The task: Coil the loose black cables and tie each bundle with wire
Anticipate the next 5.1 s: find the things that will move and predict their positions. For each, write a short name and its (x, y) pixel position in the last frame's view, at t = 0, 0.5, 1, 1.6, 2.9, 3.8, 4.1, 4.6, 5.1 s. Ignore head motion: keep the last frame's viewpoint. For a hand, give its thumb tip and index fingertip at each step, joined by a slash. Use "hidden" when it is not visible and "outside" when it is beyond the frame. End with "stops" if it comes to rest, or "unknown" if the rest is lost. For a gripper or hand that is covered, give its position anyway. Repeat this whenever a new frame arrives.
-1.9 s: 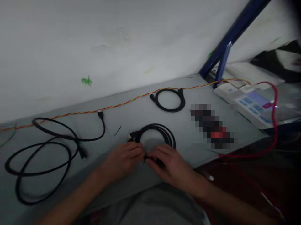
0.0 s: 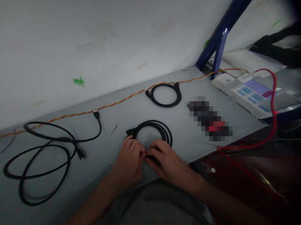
black HDMI cable: (151, 139) (152, 138) (151, 138) (151, 138) (164, 164) (153, 138) stops
left hand: (141, 154)/(145, 157) (142, 148)/(144, 146) (134, 163)/(144, 160) (141, 156)/(145, 155) (147, 165)/(153, 169) (142, 157)/(146, 152) (140, 157)/(138, 160) (141, 155)/(135, 161) (138, 158)/(148, 155)
right hand: (148, 159)/(146, 157) (147, 159)/(145, 158) (147, 159)/(146, 159) (149, 160)/(145, 162) (160, 189)/(159, 180) (150, 158)/(147, 149) (148, 153)/(145, 150) (149, 158)/(145, 159) (150, 165)/(144, 161)

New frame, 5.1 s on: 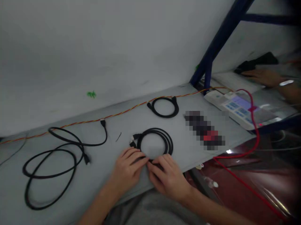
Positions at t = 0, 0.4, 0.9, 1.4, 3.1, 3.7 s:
black HDMI cable: (154, 145) (154, 145) (155, 148) (159, 140) (163, 103) (161, 103)
left hand: (142, 163)/(150, 160) (146, 161)/(151, 160) (140, 161)/(149, 159) (134, 147)/(146, 147) (151, 105)/(151, 106) unknown
right hand: (152, 169)/(147, 165) (161, 166)/(153, 158) (156, 170)/(156, 164) (149, 155)/(154, 155) (162, 99)/(166, 97) (173, 100)/(172, 99)

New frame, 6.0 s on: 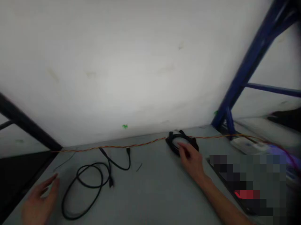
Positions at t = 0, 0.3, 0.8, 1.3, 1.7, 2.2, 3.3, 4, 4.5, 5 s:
black HDMI cable: (92, 181) (92, 181) (96, 181) (102, 185) (105, 196) (108, 197) (148, 193) (149, 190) (150, 193) (153, 192)
left hand: (57, 179)/(54, 178) (66, 184)/(64, 181) (69, 183)/(73, 177) (77, 179)/(72, 179) (91, 185)/(89, 187) (102, 190)/(104, 178) (145, 162)/(148, 158) (131, 166)/(137, 159) (133, 202)/(139, 168) (135, 200)/(139, 172)
right hand: (180, 148)/(176, 145) (145, 160)/(141, 159) (116, 187)/(112, 173) (103, 202)/(100, 200) (121, 189)/(114, 183) (130, 175)/(125, 166) (158, 163)/(155, 159) (156, 168)/(152, 160) (155, 168)/(161, 171) (156, 169)/(153, 163)

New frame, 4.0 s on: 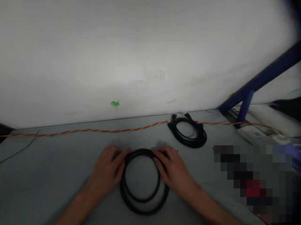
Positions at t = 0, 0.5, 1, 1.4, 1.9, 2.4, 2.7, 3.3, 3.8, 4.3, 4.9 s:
black HDMI cable: (144, 181) (145, 184) (148, 183) (149, 183) (150, 184) (153, 186) (146, 177) (127, 168) (129, 169) stops
left hand: (122, 159)/(131, 149) (125, 205)/(135, 164) (129, 204)/(134, 169) (129, 187)/(135, 168) (133, 189)/(135, 178) (130, 193)/(143, 195) (141, 205)/(140, 200) (144, 191)/(142, 188) (144, 194)/(143, 186) (143, 193)/(144, 189) (127, 170)/(129, 160)
right hand: (156, 160)/(151, 150) (155, 160)/(161, 163) (155, 161)/(151, 153) (157, 161)/(152, 152) (156, 159)/(159, 162) (148, 159)/(151, 161) (132, 158)/(136, 156) (152, 184)/(143, 175) (167, 185)/(156, 180) (161, 154)/(146, 153) (145, 165)/(141, 150)

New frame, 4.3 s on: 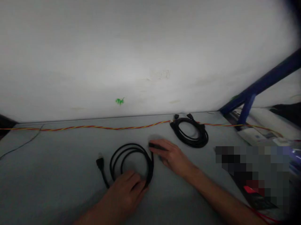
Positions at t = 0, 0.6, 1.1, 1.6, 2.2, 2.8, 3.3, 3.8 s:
black HDMI cable: (131, 167) (131, 168) (132, 167) (133, 165) (136, 168) (135, 172) (133, 173) (136, 172)
left hand: (146, 188)/(147, 185) (131, 166)/(133, 156) (121, 158)/(128, 146) (123, 153)/(126, 147) (133, 150)/(139, 146) (137, 153)/(144, 151) (110, 152)/(109, 147) (114, 162)/(114, 159)
right hand: (164, 152)/(149, 150) (148, 162)/(144, 147) (130, 196)/(133, 182) (133, 192)/(134, 185) (125, 197)/(131, 185) (124, 207)/(131, 195) (128, 199)/(130, 197) (128, 198)/(130, 195)

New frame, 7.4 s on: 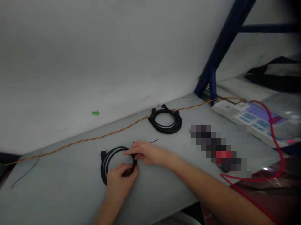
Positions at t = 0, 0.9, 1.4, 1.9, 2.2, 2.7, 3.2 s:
short black twist tie: (154, 141) (141, 154) (132, 162) (134, 158) (135, 157) (136, 156) (137, 156)
left hand: (135, 167)/(135, 169) (134, 169)/(135, 172) (135, 168)/(137, 171) (136, 167)/(135, 171) (136, 168)/(135, 173) (137, 168)/(136, 171) (137, 167)/(137, 151)
right hand: (135, 158)/(123, 156) (142, 160)/(139, 159) (142, 159)/(138, 157) (140, 156)/(134, 153) (141, 156)/(133, 148) (141, 156)/(127, 146) (142, 154)/(131, 145)

